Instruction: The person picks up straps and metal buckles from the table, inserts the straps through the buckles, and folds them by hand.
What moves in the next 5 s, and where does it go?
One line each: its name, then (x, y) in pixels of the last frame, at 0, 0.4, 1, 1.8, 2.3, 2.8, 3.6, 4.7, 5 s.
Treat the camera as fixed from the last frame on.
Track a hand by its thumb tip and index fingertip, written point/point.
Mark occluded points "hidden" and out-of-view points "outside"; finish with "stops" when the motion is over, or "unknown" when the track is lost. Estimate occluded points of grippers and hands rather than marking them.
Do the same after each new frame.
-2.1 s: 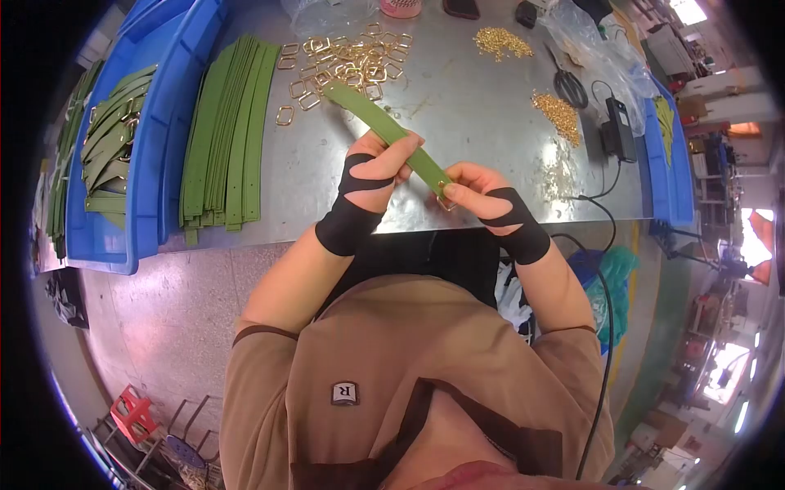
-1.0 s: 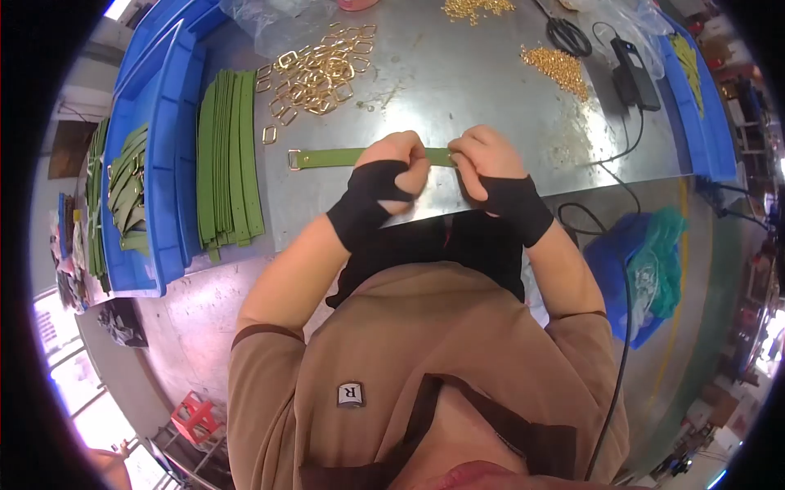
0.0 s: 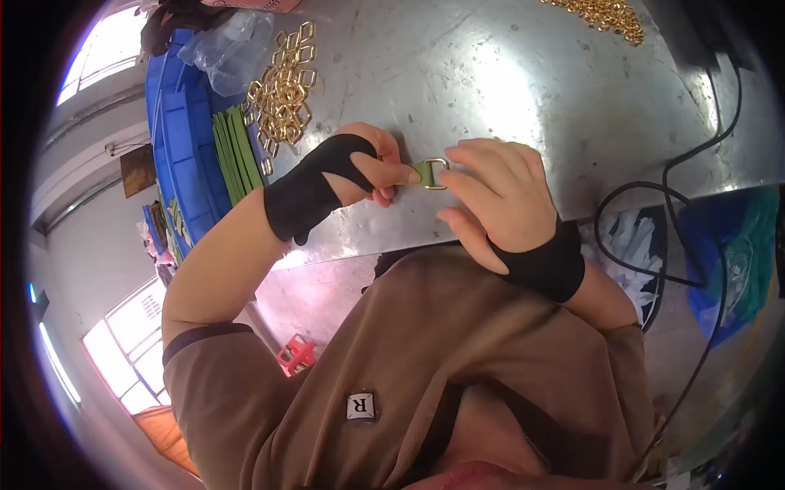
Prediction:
green strap with gold buckles: (421, 173) (424, 175) (368, 185) (202, 208) (211, 200) (192, 241) (192, 241) hidden hidden
green strap: hidden hidden hidden hidden hidden hidden hidden (299, 209) (333, 197)
left hand: (415, 177)/(390, 185) (416, 179)/(393, 180) (349, 200)/(354, 181) (213, 255)/(193, 247) (203, 230)/(201, 223) (190, 270)/(187, 257) (283, 227)/(280, 226) (301, 244)/(314, 236) (333, 233)/(350, 231)
right hand: (459, 214)/(455, 180) (460, 215)/(454, 171) (441, 204)/(438, 202) (504, 185)/(512, 153) (504, 180)/(509, 152) (495, 178)/(497, 154) (467, 192)/(472, 176) (342, 235)/(338, 210) (333, 190)/(337, 181)

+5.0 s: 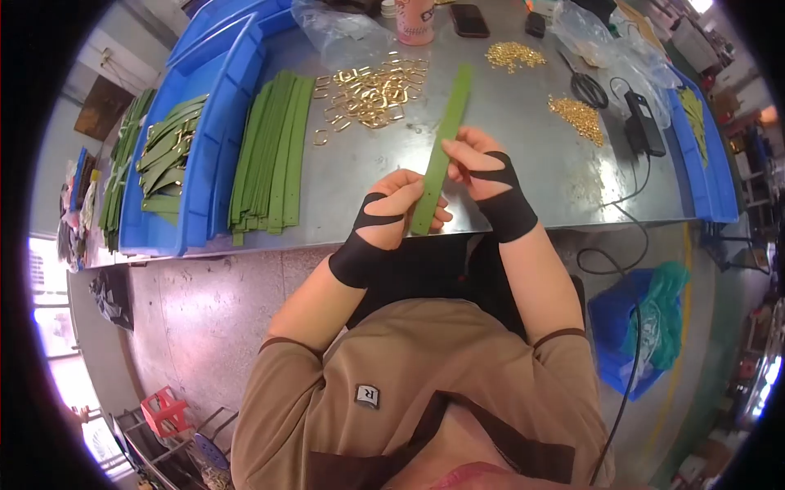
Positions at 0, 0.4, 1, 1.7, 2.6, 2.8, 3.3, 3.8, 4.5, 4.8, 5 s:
green strap: (442, 147) (454, 132) (466, 148) (469, 151) (463, 128) (461, 126) (466, 119) (469, 116) (467, 113) (459, 111) (460, 111)
left hand: (419, 178)/(430, 186) (444, 157)/(443, 167) (464, 161)/(466, 165) (467, 170)/(468, 172) (465, 160)/(460, 171) (462, 158)/(458, 168) (467, 161)/(463, 170) (469, 154)/(462, 169) (469, 157)/(467, 167) stops
right hand: (449, 141)/(442, 141) (456, 124)/(448, 126) (426, 100)/(426, 85) (417, 79)/(420, 81) (479, 193)/(478, 187) (484, 193)/(483, 175) (477, 187)/(478, 179) (479, 161)/(477, 163) (475, 169)/(473, 170) stops

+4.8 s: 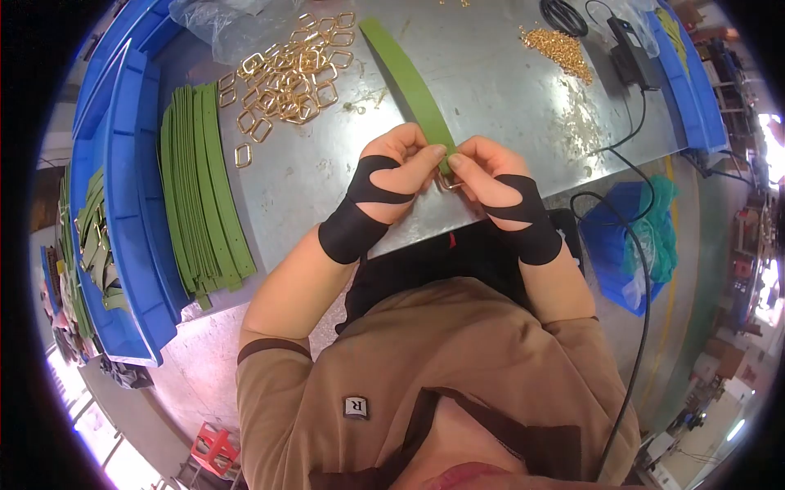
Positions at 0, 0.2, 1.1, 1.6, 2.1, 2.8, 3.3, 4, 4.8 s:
green strap: (412, 91) (414, 90) (397, 62) (408, 79) (407, 81) (410, 85) (404, 76) (311, 213) (382, 242)
gold rectangular buckle: (451, 180) (453, 183) (439, 169) (442, 166) (444, 166) (445, 166) (444, 168) (435, 154) (424, 134)
left hand: (441, 147)/(440, 158) (441, 150)/(441, 160) (428, 134)/(430, 137) (427, 141)/(431, 143) (429, 140)/(431, 144) (435, 140)/(436, 148) (439, 146)/(442, 152) (393, 166)/(410, 162) (409, 156)/(414, 162)
right hand: (454, 161)/(450, 166) (458, 161)/(453, 167) (443, 151)/(437, 157) (546, 48)/(549, 49) (546, 45)/(546, 46) (464, 163)/(459, 153) (454, 160)/(455, 150) (446, 183)/(445, 168) (463, 160)/(445, 136)

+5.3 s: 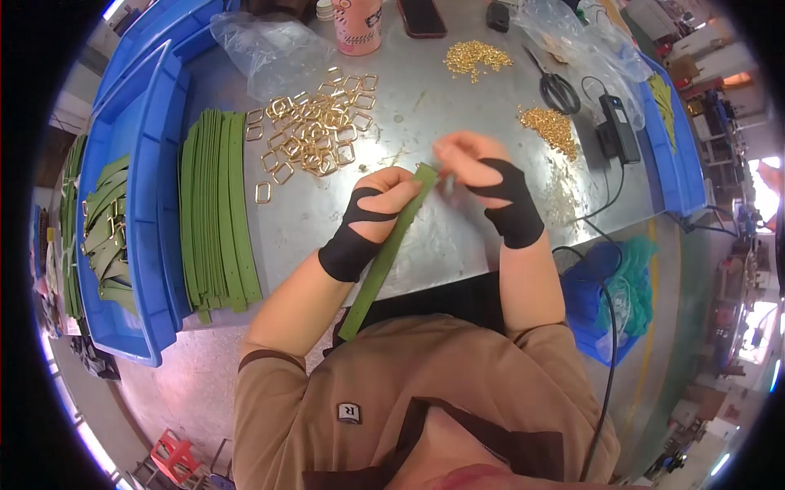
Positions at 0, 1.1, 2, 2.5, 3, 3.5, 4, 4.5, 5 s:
green strap: (386, 254) (380, 259) (386, 249) (385, 247) (386, 250) (385, 260) (382, 259) (383, 261) (382, 271)
right hand: (442, 149)/(436, 153) (434, 171)/(424, 158) (491, 84)/(490, 81) (483, 74)/(484, 73) (457, 162)/(447, 156) (436, 183)/(434, 180) (449, 166)/(446, 165) (435, 189)/(432, 183) (438, 188)/(436, 181)

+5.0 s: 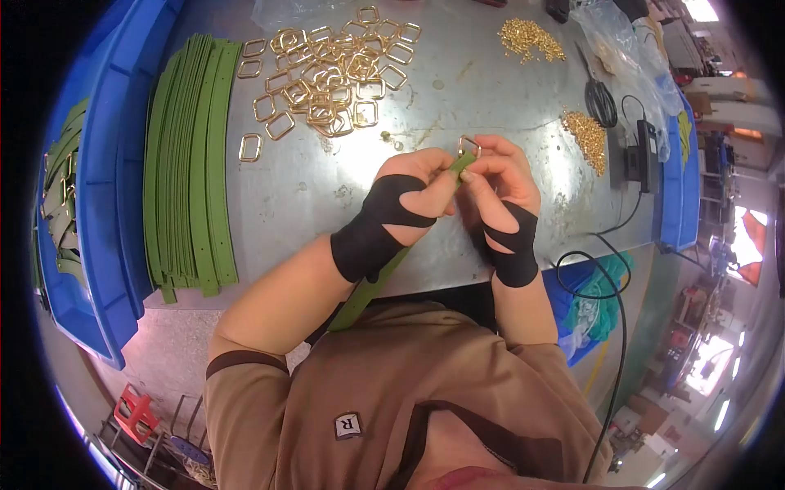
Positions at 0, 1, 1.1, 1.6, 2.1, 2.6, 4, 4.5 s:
green strap: (386, 267) (362, 292) (359, 295) (352, 300) (383, 293) (486, 202) (489, 197) (493, 191)
gold rectangular buckle: (469, 147) (487, 180) (488, 182) (483, 197) (495, 200) (501, 192) (500, 178) (502, 177)
left hand: (451, 176)/(459, 177) (454, 193)/(461, 196) (455, 195)/(460, 198) (446, 203)/(452, 208) (456, 217)/(450, 210) (460, 253)/(480, 223) (462, 245)/(482, 220) (464, 234)/(489, 205)
right hand: (468, 179)/(469, 170) (480, 191)/(479, 171) (477, 197)/(475, 184) (472, 207)/(470, 199) (490, 210)/(488, 201) (499, 203)/(503, 185) (506, 217)/(506, 207) (507, 215)/(509, 205)

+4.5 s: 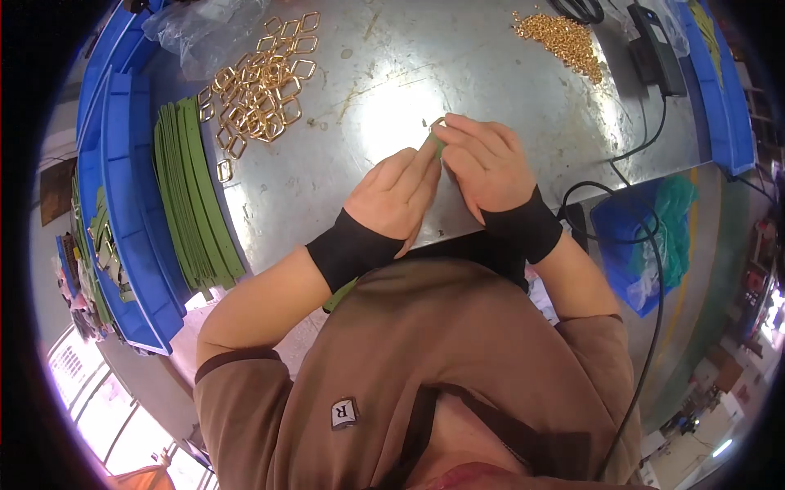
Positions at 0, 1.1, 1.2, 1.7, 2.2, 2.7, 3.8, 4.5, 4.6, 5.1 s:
left hand: (418, 195)/(434, 159) (414, 193)/(435, 154) (418, 192)/(433, 152) (417, 196)/(434, 154) (425, 186)/(431, 154) (427, 186)/(427, 152) (424, 176)/(430, 152) (419, 195)/(432, 155) (420, 195)/(431, 155) (426, 180)/(434, 148)
right hand: (460, 165)/(451, 154) (463, 154)/(460, 147) (465, 152)/(462, 147) (461, 154)/(457, 149) (460, 151)/(459, 146) (462, 145)/(464, 136) (454, 137)/(461, 126) (451, 147)/(466, 135) (447, 146)/(465, 131) (448, 144)/(463, 129)

